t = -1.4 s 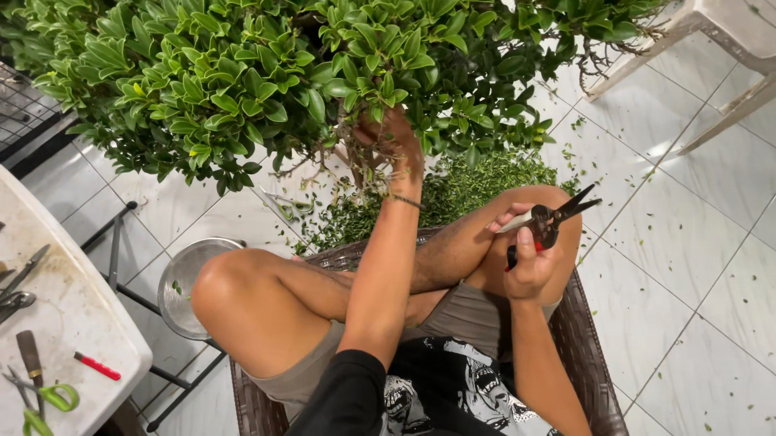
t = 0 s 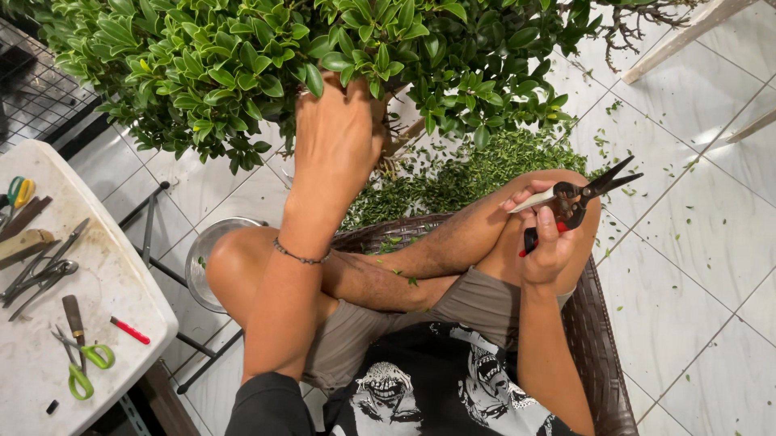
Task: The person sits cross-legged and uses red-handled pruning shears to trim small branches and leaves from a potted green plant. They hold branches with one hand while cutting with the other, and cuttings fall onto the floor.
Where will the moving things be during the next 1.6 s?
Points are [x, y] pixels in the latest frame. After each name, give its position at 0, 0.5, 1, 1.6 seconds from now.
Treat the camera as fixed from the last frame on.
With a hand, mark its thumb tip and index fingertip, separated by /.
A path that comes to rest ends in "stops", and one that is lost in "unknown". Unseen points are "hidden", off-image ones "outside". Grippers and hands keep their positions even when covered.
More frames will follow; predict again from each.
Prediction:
red-handled pruning shears: [570, 203] [565, 204] [585, 206] [656, 223]
left hand: [377, 134]/[360, 102] [372, 181]/[365, 156] [259, 253]/[274, 254] [242, 247]/[228, 248]
right hand: [545, 209]/[534, 190] [540, 209]/[529, 190] [585, 228]/[557, 177] [623, 221]/[637, 193]

